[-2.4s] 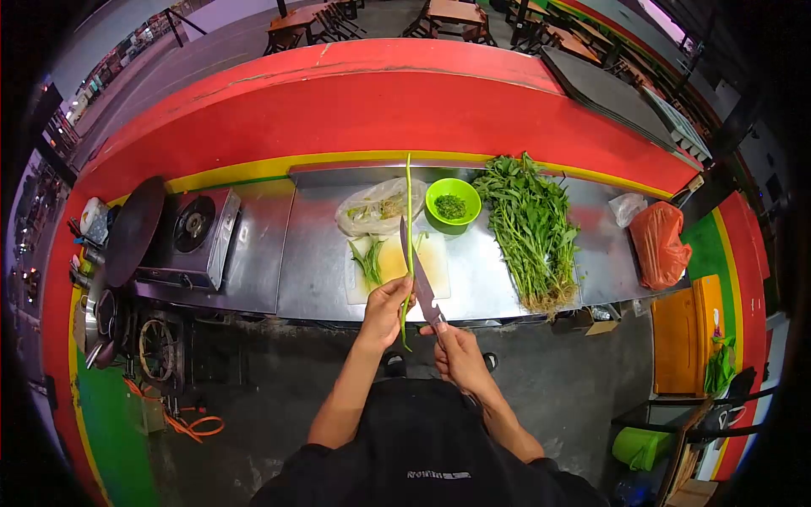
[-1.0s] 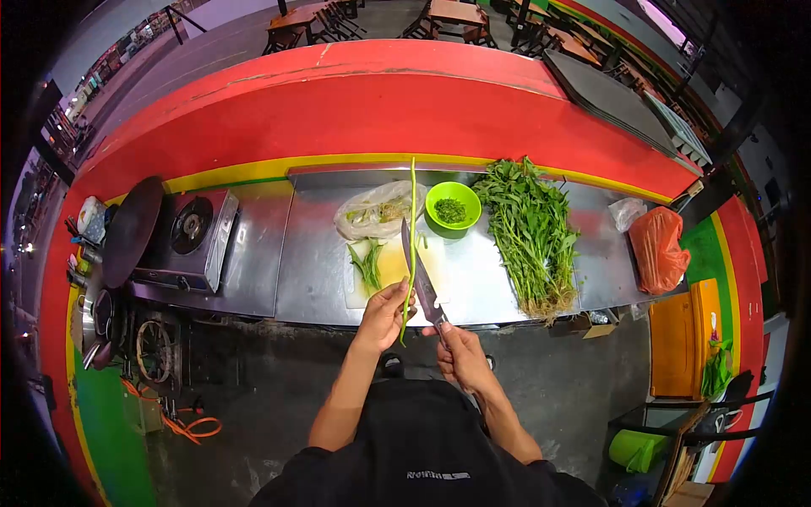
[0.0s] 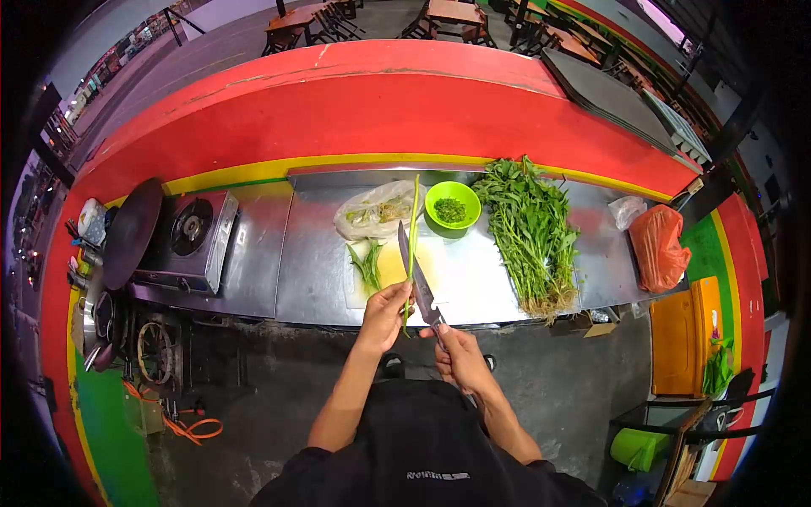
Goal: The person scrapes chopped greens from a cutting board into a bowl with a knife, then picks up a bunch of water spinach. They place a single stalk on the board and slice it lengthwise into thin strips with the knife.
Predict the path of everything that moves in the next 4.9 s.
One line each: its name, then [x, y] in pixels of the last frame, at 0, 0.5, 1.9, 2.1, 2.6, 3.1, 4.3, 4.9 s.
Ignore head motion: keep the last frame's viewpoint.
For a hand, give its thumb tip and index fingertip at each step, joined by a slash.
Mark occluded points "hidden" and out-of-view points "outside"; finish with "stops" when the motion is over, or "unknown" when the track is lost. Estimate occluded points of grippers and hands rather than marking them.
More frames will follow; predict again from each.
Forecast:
single water spinach stalk: [412, 257] [408, 263] [403, 271] [405, 272] [407, 273] [406, 279] stops

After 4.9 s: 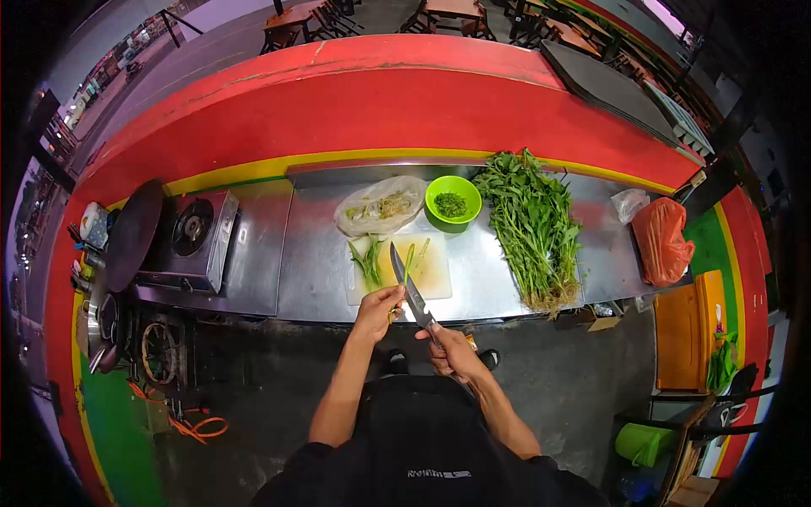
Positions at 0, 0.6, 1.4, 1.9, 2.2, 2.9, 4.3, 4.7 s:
single water spinach stalk: [405, 276] [408, 277] [416, 282] [416, 283] [422, 292] [425, 290] [422, 282] [422, 278]

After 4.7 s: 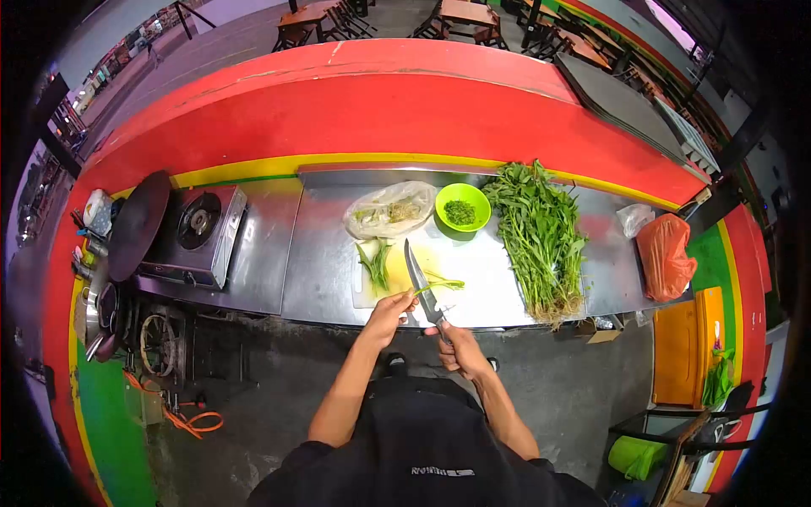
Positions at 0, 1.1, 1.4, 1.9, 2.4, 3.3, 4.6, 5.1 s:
kitchen knife: [423, 295] [422, 301] [423, 303] [423, 302] [419, 301] [419, 300] [434, 347] [452, 307]
single water spinach stalk: [432, 285] [431, 291] [435, 304] [436, 302] [439, 307] [449, 318] [398, 289] [372, 277]
left hand: [410, 288]/[418, 300] [415, 295]/[420, 299] [415, 296]/[416, 303] [415, 298]/[418, 303] [421, 292]/[425, 300] [437, 302]/[434, 312] [370, 266]/[373, 269] [322, 260]/[321, 260]

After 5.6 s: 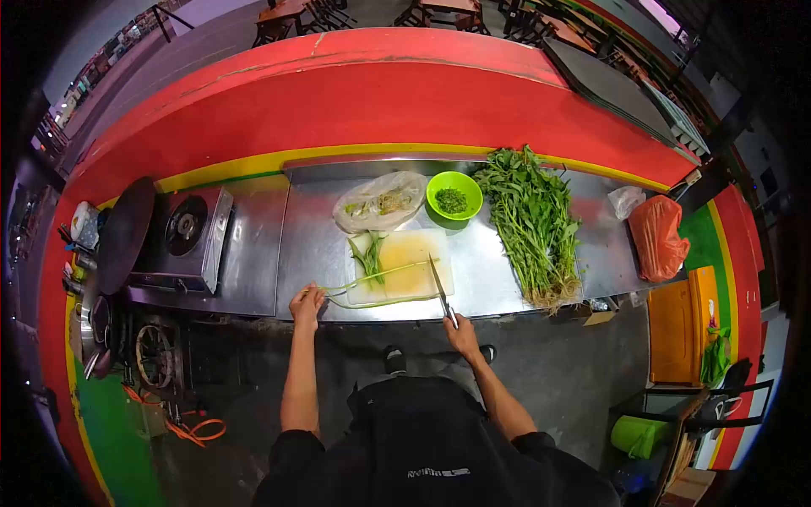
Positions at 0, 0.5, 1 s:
kitchen knife: [442, 294] [443, 282] [462, 281]
single water spinach stalk: [367, 281] [368, 277] [389, 270]
left hand: [313, 281]/[314, 281] [310, 267]/[308, 267] [348, 263]/[350, 264]

